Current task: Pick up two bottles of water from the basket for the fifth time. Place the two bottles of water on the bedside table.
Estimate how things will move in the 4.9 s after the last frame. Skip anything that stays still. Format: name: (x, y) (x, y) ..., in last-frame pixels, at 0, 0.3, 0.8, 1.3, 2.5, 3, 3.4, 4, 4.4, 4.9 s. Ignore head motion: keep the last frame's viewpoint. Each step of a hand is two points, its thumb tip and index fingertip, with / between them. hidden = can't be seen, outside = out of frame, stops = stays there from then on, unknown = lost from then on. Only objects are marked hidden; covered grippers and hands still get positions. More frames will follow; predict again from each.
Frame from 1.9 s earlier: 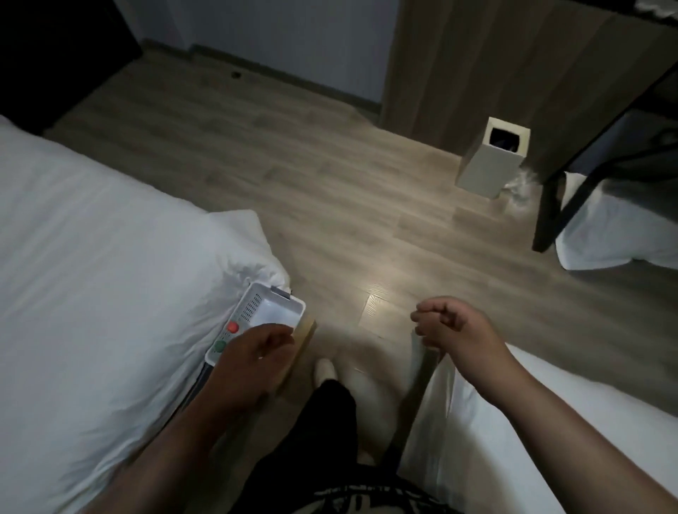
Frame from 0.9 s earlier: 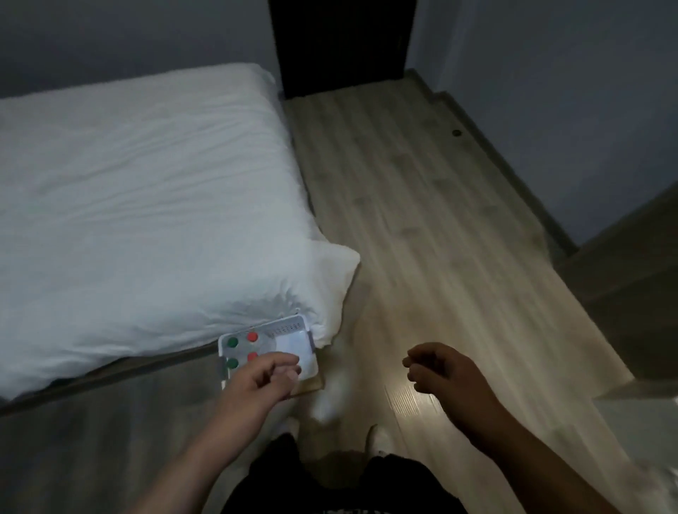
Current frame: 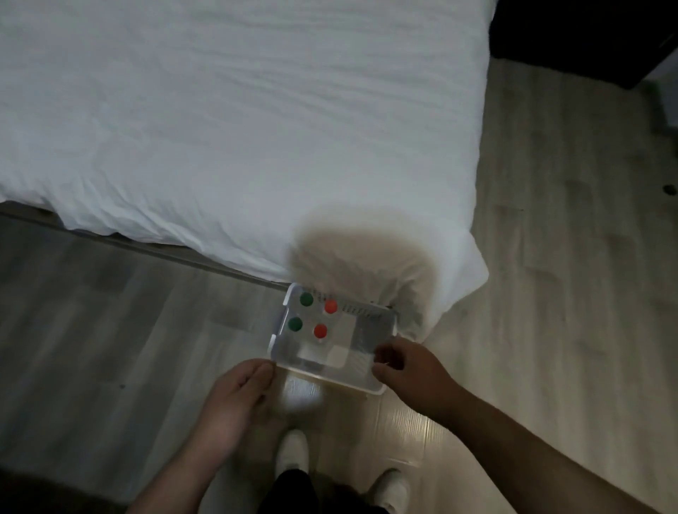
red-capped water bottle: (331, 312) (331, 312) (331, 312) (335, 324) outside hidden hidden hidden hidden hidden
left hand: (276, 367)/(286, 371) (298, 341)/(297, 334) (329, 337)/(322, 320) (324, 343)/(320, 341) unknown
right hand: (372, 368)/(371, 355) (338, 331)/(340, 316) (333, 318)/(328, 302) (337, 322)/(339, 318) outside unknown

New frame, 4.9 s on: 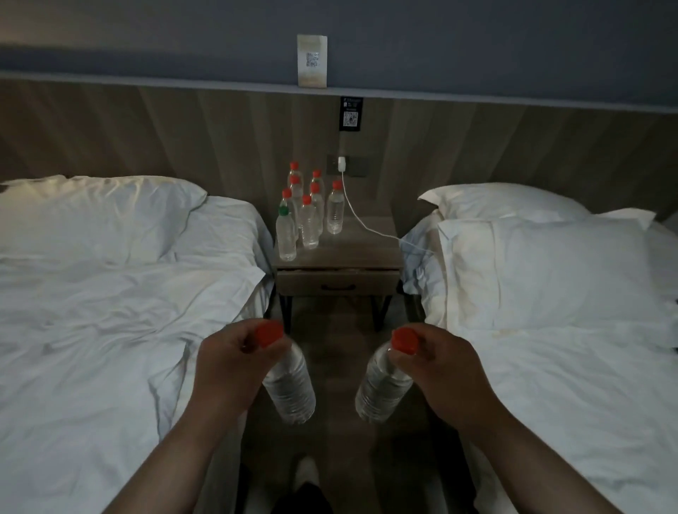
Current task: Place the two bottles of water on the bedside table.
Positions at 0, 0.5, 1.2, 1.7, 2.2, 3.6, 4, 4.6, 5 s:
red-capped water bottle: (287, 376) (320, 256) (366, 204) (350, 197) (349, 203) (338, 206) (336, 200) stops
red-capped water bottle: (383, 378) (388, 264) (425, 208) (395, 198) (375, 200) (359, 201) (360, 195) hidden hidden
left hand: (285, 340)/(283, 331) (323, 235)/(317, 228) (357, 196)/(356, 188) (352, 195)/(347, 185) (353, 201)/(347, 201) (340, 205)/(332, 200) (339, 196)/(324, 192) (313, 196)/(304, 198) (278, 245)/(264, 259)
right hand: (391, 354)/(390, 340) (394, 252)/(394, 246) (418, 203)/(418, 195) (392, 196)/(393, 190) (375, 201)/(374, 199) (357, 203)/(356, 196) (363, 191)/(358, 185) (340, 175)/(333, 171) (288, 213)/(280, 207)

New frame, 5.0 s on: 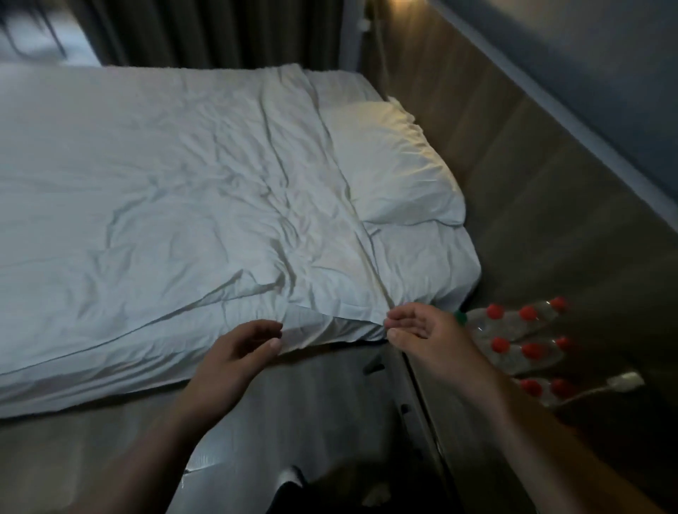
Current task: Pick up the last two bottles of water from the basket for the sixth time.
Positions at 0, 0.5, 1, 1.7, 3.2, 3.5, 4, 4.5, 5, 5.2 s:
left hand: (283, 345)/(286, 329) (89, 377)/(106, 355) (28, 490)/(22, 474) outside unknown
right hand: (385, 335)/(386, 319) (227, 312)/(220, 303) (171, 325)/(157, 325) outside outside outside outside outside outside outside

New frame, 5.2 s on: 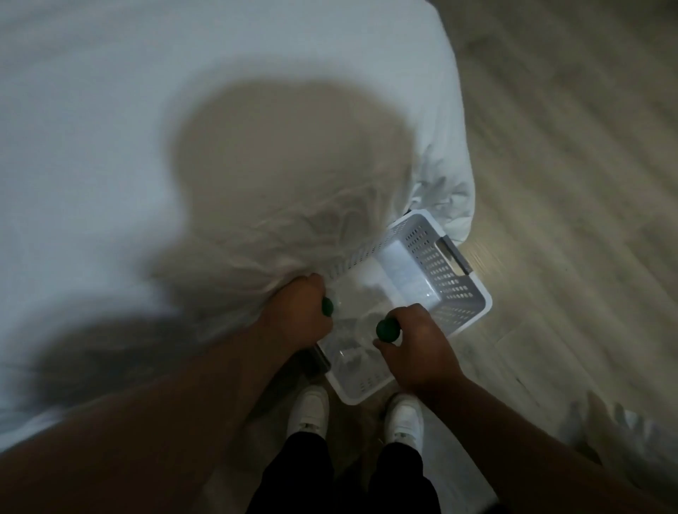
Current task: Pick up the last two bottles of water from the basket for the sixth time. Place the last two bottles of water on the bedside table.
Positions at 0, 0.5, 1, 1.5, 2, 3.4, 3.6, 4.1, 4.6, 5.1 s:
green-capped water bottle: (329, 315) (308, 325) hidden hidden hidden hidden hidden hidden hidden hidden
green-capped water bottle: (378, 333) (449, 327) hidden hidden hidden hidden hidden hidden hidden hidden
left hand: (322, 314)/(316, 299) (324, 339)/(289, 314) unknown
right hand: (374, 339)/(384, 324) (452, 333)/(476, 290) unknown

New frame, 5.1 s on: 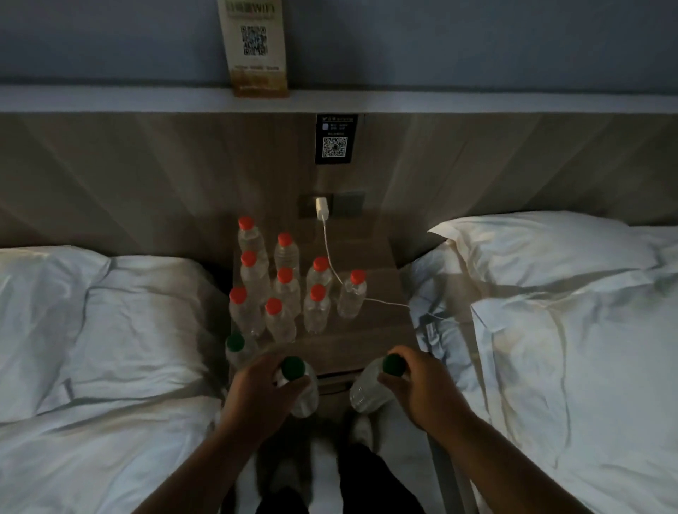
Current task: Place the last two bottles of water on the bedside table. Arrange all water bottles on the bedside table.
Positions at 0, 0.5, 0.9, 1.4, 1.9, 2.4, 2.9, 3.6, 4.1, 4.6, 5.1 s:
green-capped water bottle: (300, 387) (310, 352) stops
green-capped water bottle: (375, 385) (364, 342) (357, 339) stops
red-capped water bottle: (251, 240) (251, 240) (251, 240) (251, 240) (251, 240) (251, 240) (251, 240) (249, 237) (234, 230) stops
red-capped water bottle: (287, 255) (287, 255) (287, 255) (287, 255) (287, 255) (287, 255) (287, 255) (280, 250) (263, 232) stops
left hand: (308, 383)/(301, 371) (324, 345)/(318, 341) (326, 347)/(320, 338) (321, 346)/(317, 333) (324, 324)/(318, 311) (243, 232)/(244, 227) (235, 218)/(232, 222) (255, 234)/(250, 224) (239, 223)/(233, 215) (247, 241)/(232, 224) (249, 241)/(236, 224)
right hand: (374, 373)/(386, 366) (363, 336)/(364, 323) (360, 340)/(358, 326) (360, 330)/(356, 326) (355, 304)/(351, 292) (318, 249)/(318, 244) (287, 235)/(294, 240) (283, 246)/(277, 232) (265, 223)/(260, 212) (259, 236)/(263, 221) (260, 234)/(266, 216)

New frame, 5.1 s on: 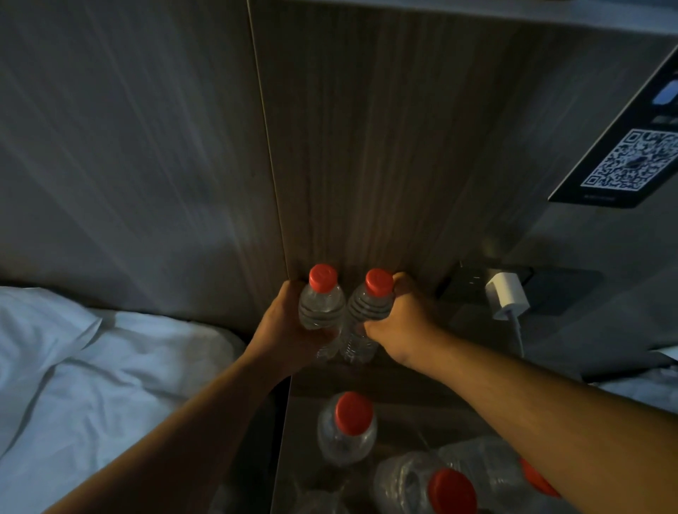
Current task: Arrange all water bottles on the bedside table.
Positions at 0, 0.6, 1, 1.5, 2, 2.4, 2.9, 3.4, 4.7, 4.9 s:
red-capped water bottle: (347, 428) (347, 428) (347, 428) (347, 428) (348, 434) (326, 376) (311, 360) (308, 354) (318, 353) (318, 351)
red-capped water bottle: (498, 469) (498, 469) (498, 469) (498, 469) (492, 465) (446, 377) (412, 338) (409, 328) (412, 318) (412, 318)
left hand: (334, 332)/(316, 296) (340, 337)/(307, 325) (361, 389)/(366, 371) (364, 447)/(377, 391) (380, 451)/(378, 396) (343, 380)/(336, 336) (323, 353)/(317, 326) (333, 384)/(305, 326) (342, 384)/(325, 331) (341, 389)/(320, 335)
right hand: (359, 324)/(375, 289) (369, 324)/(391, 283) (454, 403)/(441, 368) (539, 491)/(532, 440) (523, 473)/(528, 446) (465, 367)/(478, 351) (418, 316)/(435, 302) (401, 337)/(428, 298) (397, 328)/(437, 283) (400, 331)/(439, 283)

